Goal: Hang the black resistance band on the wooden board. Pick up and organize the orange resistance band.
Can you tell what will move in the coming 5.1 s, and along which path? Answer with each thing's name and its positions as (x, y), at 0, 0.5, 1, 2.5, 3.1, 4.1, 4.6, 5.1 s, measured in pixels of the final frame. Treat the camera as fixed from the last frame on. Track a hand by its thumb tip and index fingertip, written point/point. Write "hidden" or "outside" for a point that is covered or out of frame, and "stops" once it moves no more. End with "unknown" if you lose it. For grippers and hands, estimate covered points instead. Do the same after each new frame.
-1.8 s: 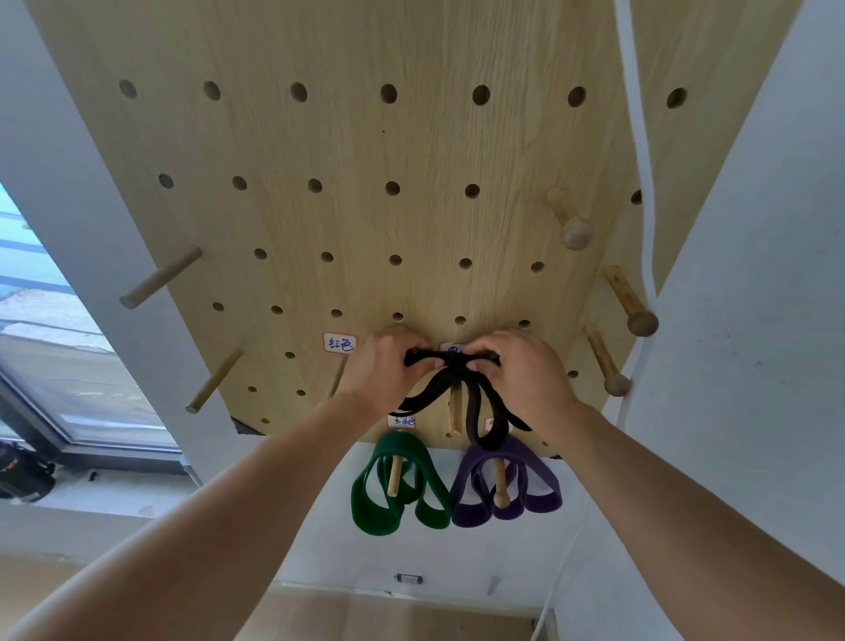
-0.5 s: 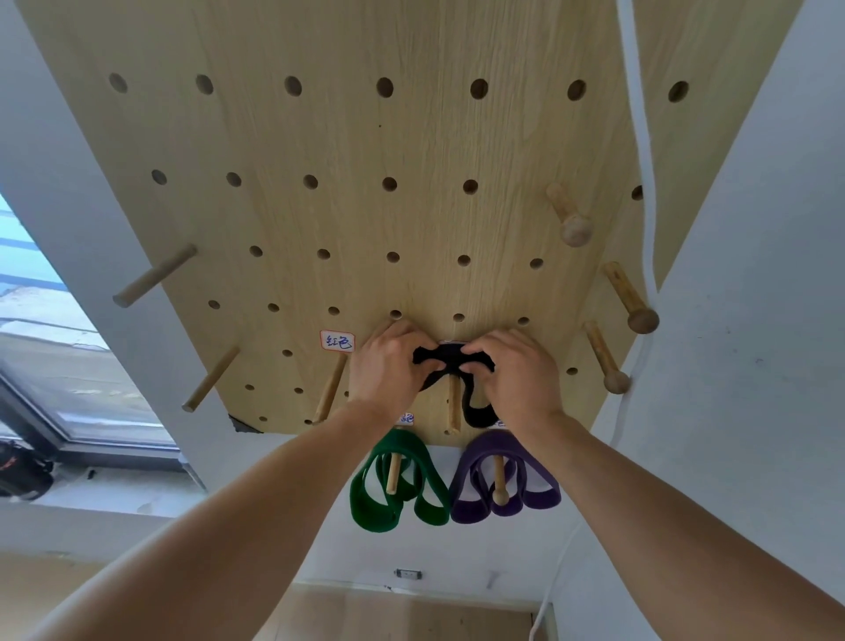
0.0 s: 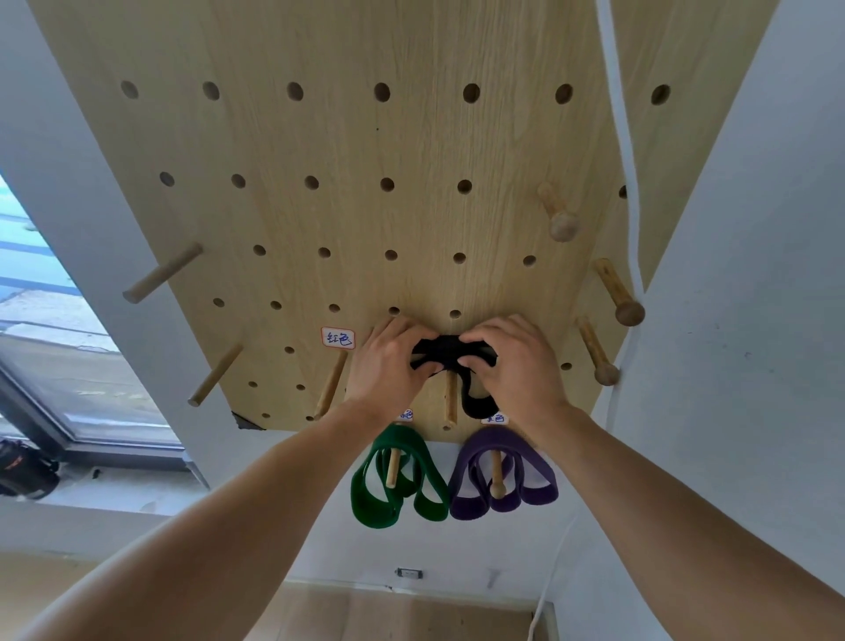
left hand: (435, 365)/(432, 340) (428, 361)/(422, 338) (324, 521)/(332, 501) outside outside outside outside outside
right hand: (463, 362)/(465, 341) (459, 352)/(465, 337) (326, 525)/(325, 513) outside outside outside outside outside

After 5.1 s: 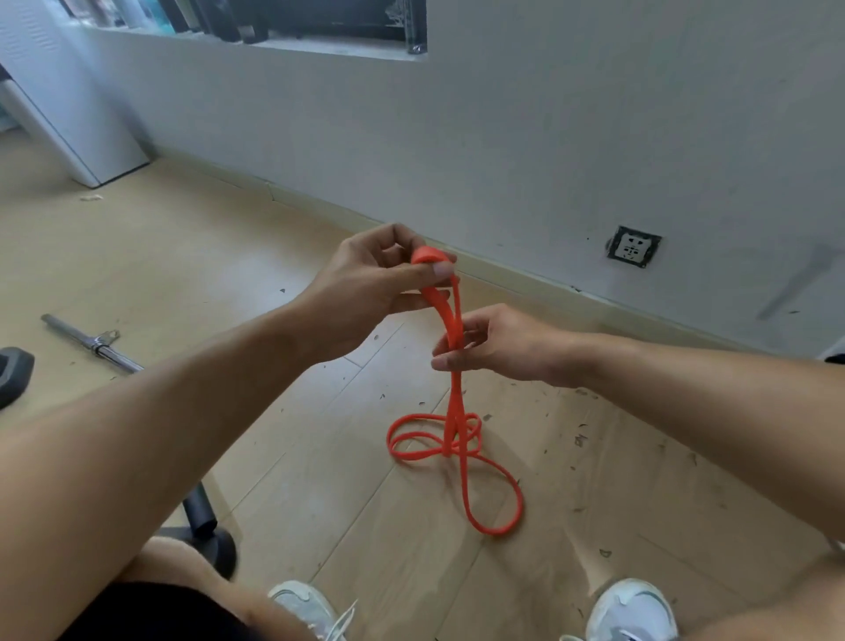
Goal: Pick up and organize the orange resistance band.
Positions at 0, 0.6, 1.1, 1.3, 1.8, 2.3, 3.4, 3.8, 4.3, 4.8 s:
orange resistance band: (456, 397) (467, 349) (475, 380) (448, 391) (463, 373) (455, 320) (463, 329) (479, 303) (437, 316) (451, 315)
left hand: (445, 272)/(428, 263) (337, 210)/(328, 204) (401, 365)/(412, 313) (444, 375)/(441, 353) (443, 303)/(434, 315) (412, 259)/(400, 270) (453, 269)/(428, 268) (428, 200)/(408, 209) (412, 381)/(400, 362) (459, 318)/(439, 324)
right hand: (432, 360)/(434, 357) (468, 391)/(484, 392) (434, 345)/(438, 335) (427, 352)/(434, 331) (442, 357)/(438, 343) (456, 345)/(445, 332) (464, 359)/(445, 349) (467, 364)/(477, 365) (458, 335)/(457, 323) (451, 339)/(453, 316)

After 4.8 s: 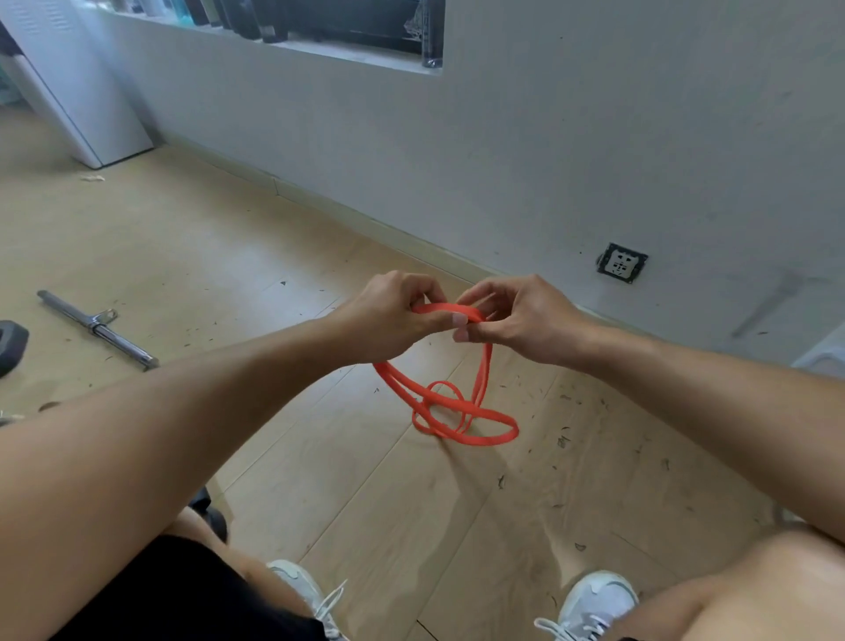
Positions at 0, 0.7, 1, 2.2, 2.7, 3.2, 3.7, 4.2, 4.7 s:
orange resistance band: (453, 312) (468, 299) (461, 278) (462, 230) (468, 241) (461, 220) (466, 250) (472, 255) (466, 316)
left hand: (465, 312)/(444, 317) (463, 280)/(445, 286) (443, 264)/(429, 274) (459, 221)/(450, 247) (451, 223)/(436, 249) (447, 225)/(428, 254) (459, 268)/(438, 280) (459, 245)/(453, 257) (473, 252)/(465, 248)
right hand: (455, 332)/(457, 311) (454, 326)/(460, 307) (472, 316)/(467, 307) (468, 242)/(465, 204) (480, 294)/(474, 283) (489, 243)/(482, 216) (483, 267)/(476, 240) (464, 302)/(458, 288) (438, 328)/(435, 325)

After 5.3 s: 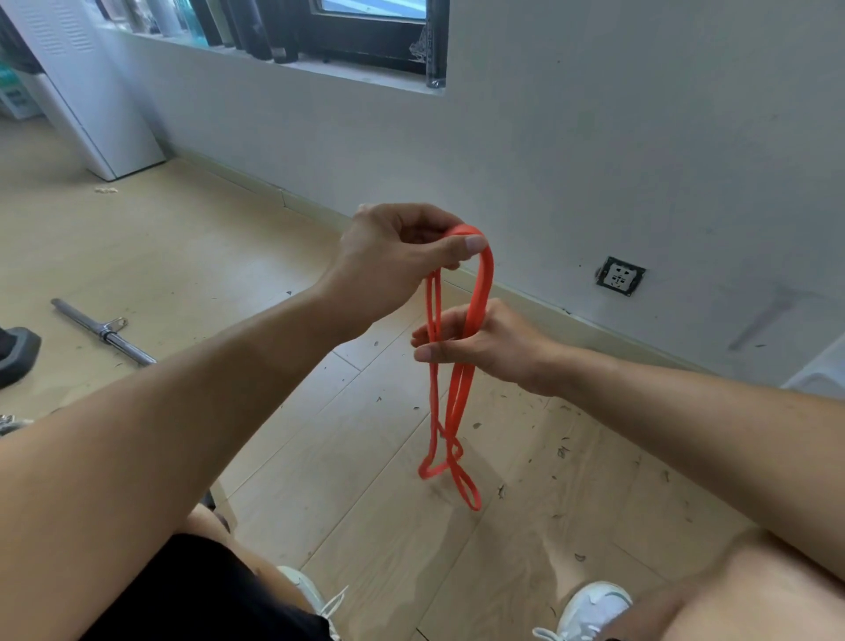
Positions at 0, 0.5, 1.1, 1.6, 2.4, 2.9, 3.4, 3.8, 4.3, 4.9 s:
orange resistance band: (465, 363) (482, 324) (502, 323) (461, 362) (453, 354) (452, 356) (454, 355) (463, 357) (460, 320) (464, 341)
left hand: (476, 240)/(465, 234) (420, 228)/(420, 232) (372, 318)/(375, 318) (462, 402)/(452, 337) (434, 363)/(442, 356) (453, 368)/(433, 376) (456, 356)/(441, 364) (454, 348)/(443, 356) (432, 319)/(428, 329) (458, 338)/(448, 331)
right hand: (418, 345)/(416, 340) (456, 342)/(454, 333) (492, 336)/(487, 336) (452, 368)/(445, 363) (466, 385)/(460, 370) (468, 377)/(460, 363) (456, 387)/(451, 374) (456, 381)/(453, 372) (473, 350)/(470, 339) (463, 370)/(459, 356)

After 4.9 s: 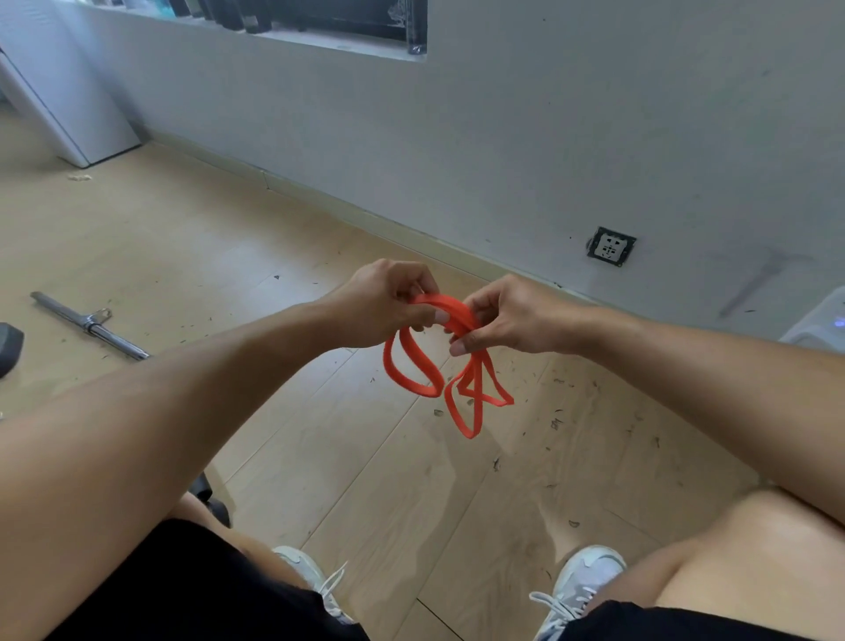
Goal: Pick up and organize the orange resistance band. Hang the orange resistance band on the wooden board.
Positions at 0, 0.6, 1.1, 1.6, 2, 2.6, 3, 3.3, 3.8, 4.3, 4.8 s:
orange resistance band: (452, 315) (444, 296) (437, 286) (465, 271) outside hidden hidden hidden outside outside outside
left hand: (445, 312)/(435, 305) (446, 302)/(437, 304) (435, 303)/(429, 299) (467, 279)/(461, 279) outside unknown
right hand: (451, 344)/(447, 331) (444, 331)/(441, 311) (448, 308)/(444, 300) (467, 278)/(469, 273) outside unknown

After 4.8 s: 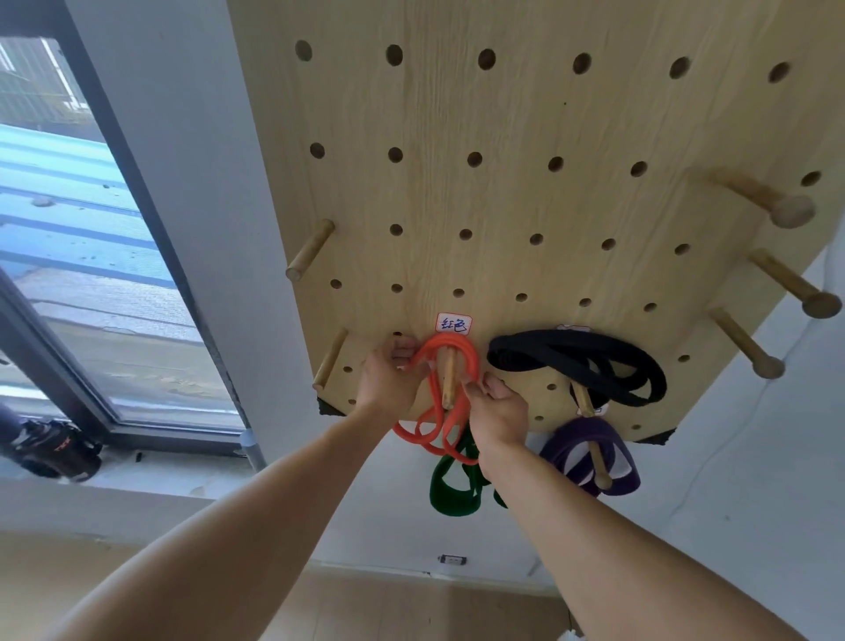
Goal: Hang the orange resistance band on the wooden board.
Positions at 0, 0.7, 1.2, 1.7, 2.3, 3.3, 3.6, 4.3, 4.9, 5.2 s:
black resistance band: (577, 359) (577, 359) (581, 372) (579, 383) (625, 431) (632, 499) (606, 542) (540, 525) (546, 543) (522, 499)
orange resistance band: (437, 390) (613, 566) stops
left hand: (433, 360)/(415, 345) (453, 430)/(430, 418) (582, 370)/(566, 380) (557, 388)/(558, 396) (653, 364)/(640, 347) (655, 319)/(682, 311) (435, 428)/(456, 402) (580, 580)/(546, 562) (463, 544)/(456, 549) (521, 632)/(497, 596)
right hand: (469, 372)/(484, 368) (513, 429)/(507, 448) (556, 442)/(557, 439) (584, 435)/(568, 418) (594, 440)/(648, 392) (590, 545)/(597, 543) (607, 586)/(610, 569) (562, 585)/(551, 552) (557, 624)/(564, 605) (555, 596)/(547, 558)

